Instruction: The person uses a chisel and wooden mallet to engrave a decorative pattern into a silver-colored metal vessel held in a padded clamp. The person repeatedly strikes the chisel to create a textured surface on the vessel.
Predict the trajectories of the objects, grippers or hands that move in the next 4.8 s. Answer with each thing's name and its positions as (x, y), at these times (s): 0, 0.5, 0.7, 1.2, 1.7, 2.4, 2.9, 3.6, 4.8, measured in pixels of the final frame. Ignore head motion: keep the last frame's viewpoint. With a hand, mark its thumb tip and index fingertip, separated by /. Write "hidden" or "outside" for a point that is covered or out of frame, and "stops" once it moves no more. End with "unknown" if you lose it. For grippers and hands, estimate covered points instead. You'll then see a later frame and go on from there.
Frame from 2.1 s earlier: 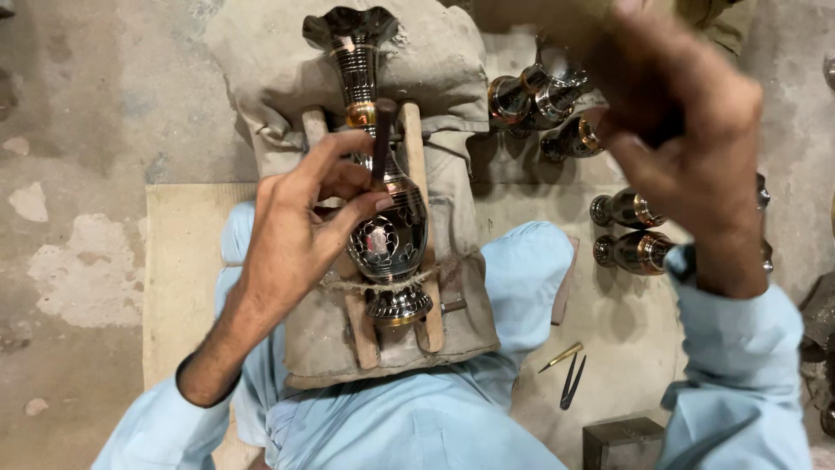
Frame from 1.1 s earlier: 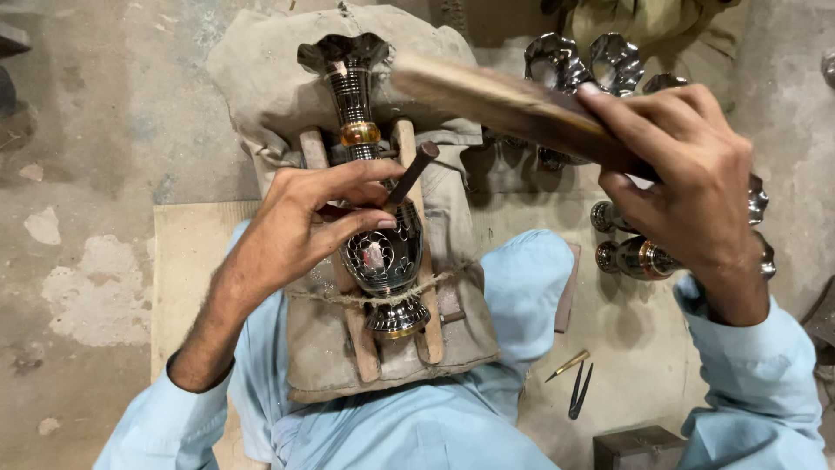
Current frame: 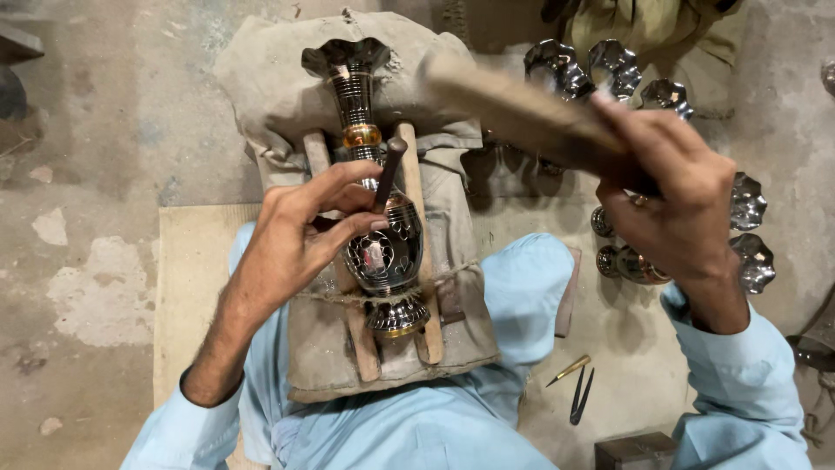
dark metal chisel: (388, 178) (383, 177) (395, 178) (403, 179) (382, 183) (397, 185) (279, 179) (394, 222) (425, 263)
wooden mallet stick: (548, 127) (520, 166) (511, 192) (570, 147) (520, 164) (591, 158) (621, 279) (507, 232) (481, 301)
left hand: (377, 222)/(379, 166) (379, 218)/(378, 162) (379, 223)/(389, 165) (381, 223)/(394, 169) (373, 221)/(375, 167) (374, 225)/(387, 175) (309, 225)/(262, 154) (369, 252)/(397, 202) (384, 265)/(430, 247)
right hand: (614, 173)/(607, 96) (583, 204)/(558, 139) (559, 215)/(535, 165) (590, 189)/(582, 132) (603, 181)/(595, 130) (590, 208)/(582, 158) (476, 301)/(494, 294) (475, 324)/(510, 282) (447, 361)/(482, 339)

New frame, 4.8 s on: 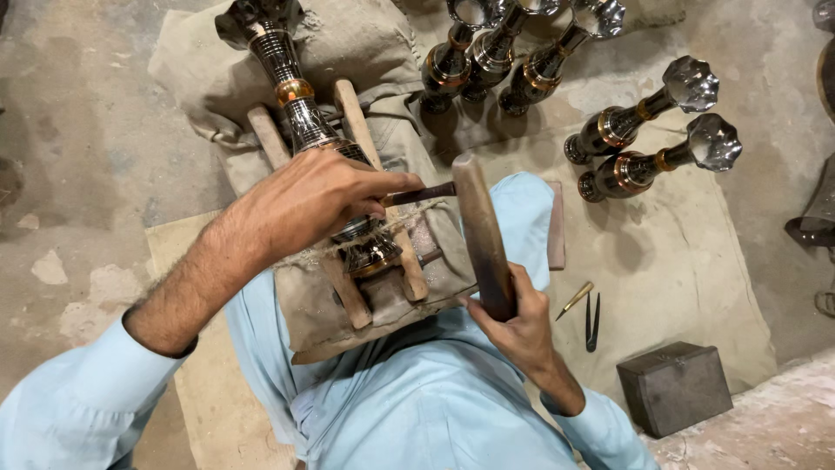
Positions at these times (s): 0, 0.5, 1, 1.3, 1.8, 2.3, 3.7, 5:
dark metal chisel: (415, 196) (425, 223) (423, 202) (421, 208) (417, 209) (406, 194) (351, 163) (393, 186)
wooden mallet stick: (484, 238) (494, 268) (493, 268) (496, 262) (504, 254) (552, 210) (443, 128) (535, 161)
left hand: (378, 207)/(416, 180) (380, 205)/(433, 203) (384, 212)/(426, 189) (380, 220)/(419, 191) (370, 210)/(413, 190) (360, 214)/(396, 180) (351, 202)/(340, 147) (353, 216)/(382, 174)
right hand: (465, 302)/(493, 272) (464, 306)/(487, 288) (460, 308)/(482, 301) (460, 305)/(482, 292) (464, 298)/(483, 282) (497, 252)/(519, 234) (500, 165)/(477, 106) (480, 210)/(496, 181)

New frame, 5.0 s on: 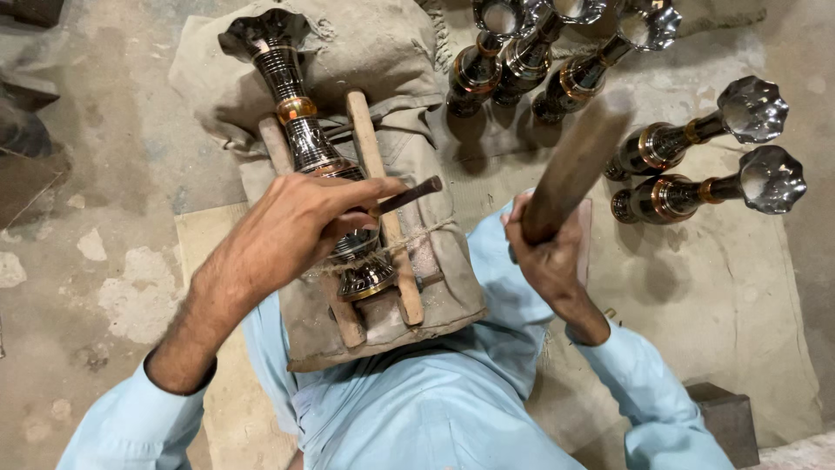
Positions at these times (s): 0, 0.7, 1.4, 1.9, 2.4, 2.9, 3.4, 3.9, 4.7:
dark metal chisel: (407, 196) (413, 203) (382, 171) (312, 175) (292, 181) (306, 166) (305, 180) (314, 164) (360, 159)
wooden mallet stick: (574, 170) (492, 206) (472, 154) (458, 161) (391, 75) (457, 88) (429, 86) (396, 84) (422, 111)
left hand: (364, 225)/(396, 183) (357, 213)/(411, 185) (364, 211)/(370, 158) (337, 198)/(300, 155) (329, 202)/(281, 167) (334, 198)/(294, 154) (327, 200)/(283, 158) (331, 199)/(303, 153) (348, 204)/(352, 149)
right hand: (508, 219)/(527, 190) (501, 230)/(516, 201) (526, 190)/(519, 148) (508, 175)/(473, 122) (470, 83)/(408, 12) (504, 86)/(454, 44) (447, 91)/(400, 29) (464, 105)/(433, 24) (474, 155)/(471, 115)

